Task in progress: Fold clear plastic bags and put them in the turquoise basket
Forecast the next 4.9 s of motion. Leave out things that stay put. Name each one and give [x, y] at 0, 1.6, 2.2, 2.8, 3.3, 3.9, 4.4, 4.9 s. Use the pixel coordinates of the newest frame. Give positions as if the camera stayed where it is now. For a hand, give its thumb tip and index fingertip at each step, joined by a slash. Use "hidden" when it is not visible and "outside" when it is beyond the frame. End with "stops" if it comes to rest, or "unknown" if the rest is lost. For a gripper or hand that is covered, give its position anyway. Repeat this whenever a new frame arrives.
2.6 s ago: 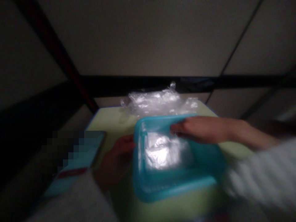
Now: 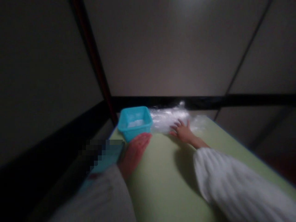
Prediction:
clear plastic bag: [176, 123] [172, 156] [168, 167] [168, 171] [183, 140] [171, 166] [173, 172] [174, 173]
left hand: [142, 141]/[148, 135] [158, 146]/[161, 144] [161, 159]/[163, 140] [158, 161]/[161, 140] [153, 152]/[158, 140] [146, 142]/[146, 138] [172, 199]/[177, 185] [170, 204]/[175, 169]
right hand: [170, 132]/[170, 128] [171, 184]/[160, 178] [183, 147]/[180, 141] [183, 151]/[183, 151] [215, 123]/[211, 121] [177, 205]/[164, 187] [177, 168]/[170, 166] [172, 195]/[167, 194]

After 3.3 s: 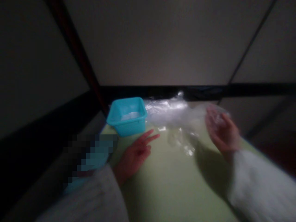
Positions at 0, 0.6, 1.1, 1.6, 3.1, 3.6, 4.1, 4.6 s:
clear plastic bag: [183, 134] [169, 163] [171, 168] [173, 169] [172, 172] [171, 172] [169, 175] [169, 172]
left hand: [150, 148]/[154, 135] [141, 137]/[141, 133] [171, 198]/[176, 182] [169, 203]/[173, 164] [158, 165]/[163, 163] [152, 153]/[156, 148] [155, 156]/[156, 141] [177, 211]/[187, 184]
right hand: [219, 115]/[216, 112] [177, 207]/[162, 186] [176, 164]/[168, 162] [171, 195]/[165, 193] [180, 212]/[161, 216] [180, 212]/[160, 216] [178, 187]/[165, 188] [175, 165]/[166, 149]

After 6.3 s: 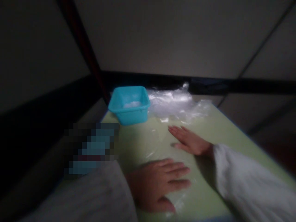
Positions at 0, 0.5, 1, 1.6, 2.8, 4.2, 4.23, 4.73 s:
left hand: [179, 214]/[194, 187] [179, 216]/[193, 184] [172, 178]/[176, 153] [165, 157]/[166, 141] [163, 146]/[168, 131] [183, 205]/[194, 176] stops
right hand: [175, 147]/[168, 130] [175, 142]/[171, 127] [176, 140]/[170, 127] [175, 140]/[170, 127] [184, 135]/[175, 126] [193, 153]/[185, 137] [193, 153]/[186, 137] [197, 150]/[190, 136]

